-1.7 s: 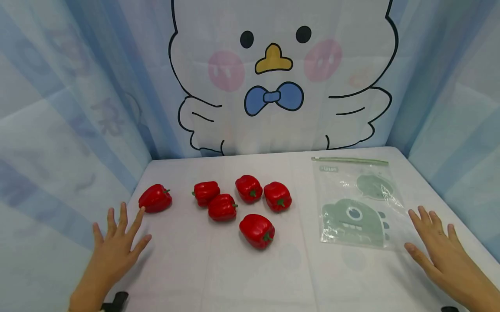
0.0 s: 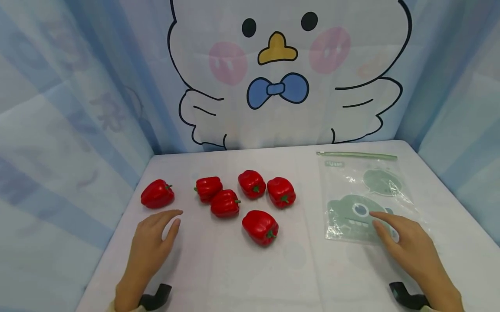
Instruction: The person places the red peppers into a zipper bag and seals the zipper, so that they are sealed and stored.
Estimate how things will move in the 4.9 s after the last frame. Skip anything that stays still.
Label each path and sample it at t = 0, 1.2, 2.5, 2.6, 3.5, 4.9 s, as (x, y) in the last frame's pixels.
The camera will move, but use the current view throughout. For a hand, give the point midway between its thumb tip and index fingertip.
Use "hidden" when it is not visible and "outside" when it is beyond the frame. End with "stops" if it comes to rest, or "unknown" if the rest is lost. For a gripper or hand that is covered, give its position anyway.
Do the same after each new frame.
left hand: (184, 217) (244, 219) (274, 205) (278, 205) (311, 206) (312, 200)
right hand: (370, 218) (335, 229) (345, 226) (346, 227) (356, 231) (387, 232)

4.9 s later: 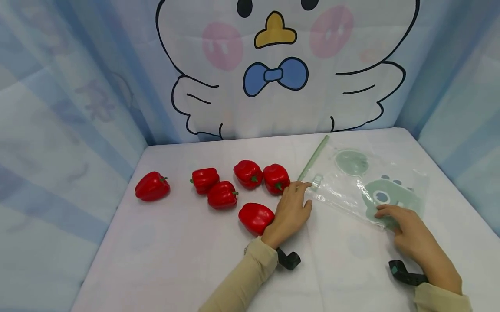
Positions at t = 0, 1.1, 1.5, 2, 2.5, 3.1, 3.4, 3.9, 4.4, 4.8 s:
clear zipper bag with green monster print: (366, 182) (368, 180) (363, 174) (369, 177) (372, 178) (375, 179) (375, 180) (376, 180) (373, 180) (372, 180)
left hand: (311, 192) (306, 197) (307, 199) (312, 204) (315, 205) (320, 207) (321, 207) (330, 209) (325, 199) (323, 193)
right hand: (387, 223) (389, 211) (384, 204) (348, 201) (338, 207) (334, 211) (333, 212) (336, 214) (341, 208) (342, 207)

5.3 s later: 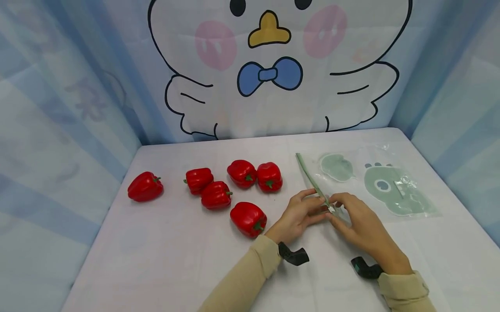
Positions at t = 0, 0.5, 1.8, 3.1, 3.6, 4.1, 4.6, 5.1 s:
clear zipper bag with green monster print: (366, 180) (368, 179) (357, 174) (355, 170) (353, 171) (350, 170) (341, 166) (342, 165)
left hand: (321, 194) (327, 196) (325, 198) (317, 190) (322, 188) (321, 188) (316, 185) (317, 184)
right hand: (330, 208) (331, 205) (336, 203) (349, 194) (337, 198) (331, 202) stops

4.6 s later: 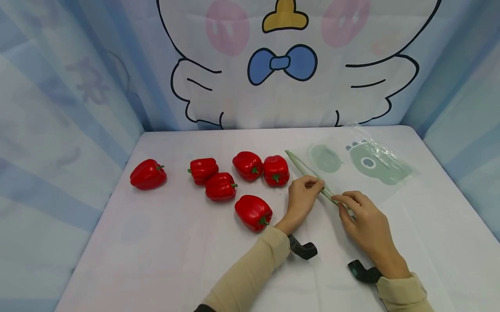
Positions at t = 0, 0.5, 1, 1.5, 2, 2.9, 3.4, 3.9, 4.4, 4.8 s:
clear zipper bag with green monster print: (353, 164) (354, 163) (352, 163) (355, 165) (365, 171) stops
left hand: (325, 182) (326, 182) (319, 176) (323, 179) (324, 183) (296, 167) (277, 181) (272, 199) (267, 213) (269, 209)

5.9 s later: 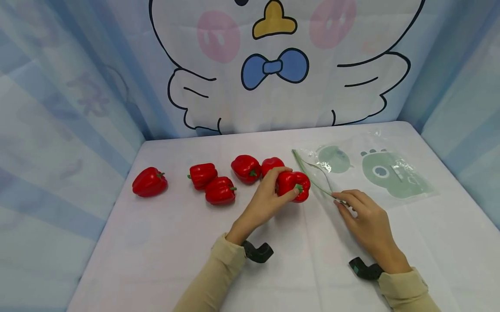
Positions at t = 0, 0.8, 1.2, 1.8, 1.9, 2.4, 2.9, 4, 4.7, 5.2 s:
clear zipper bag with green monster print: (362, 168) (363, 168) (363, 168) (364, 168) (364, 169) (364, 169) (369, 172) (373, 174) stops
red bell pepper: (292, 186) (307, 182) (311, 177) (312, 183) (313, 185) (315, 180) (320, 176) (323, 175) stops
left hand: (296, 180) (310, 177) (313, 172) (315, 177) (315, 178) (317, 175) (323, 172) (337, 178) (330, 175) (321, 171)

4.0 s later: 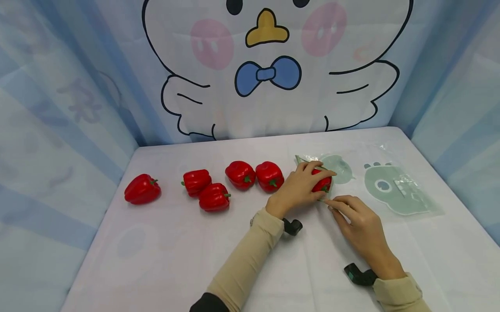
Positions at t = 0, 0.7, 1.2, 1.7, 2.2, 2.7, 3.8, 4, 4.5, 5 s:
clear zipper bag with green monster print: (366, 179) (366, 180) (367, 180) (367, 180) (368, 182) (369, 181) (375, 181) stops
red bell pepper: (317, 180) (320, 180) (319, 180) (329, 184) (333, 185) (338, 185) (356, 177) (358, 176) (355, 172) (353, 178)
left hand: (331, 183) (324, 180) (315, 176) (317, 180) (322, 182) (331, 181) (350, 174) (351, 174) (348, 170) (340, 174)

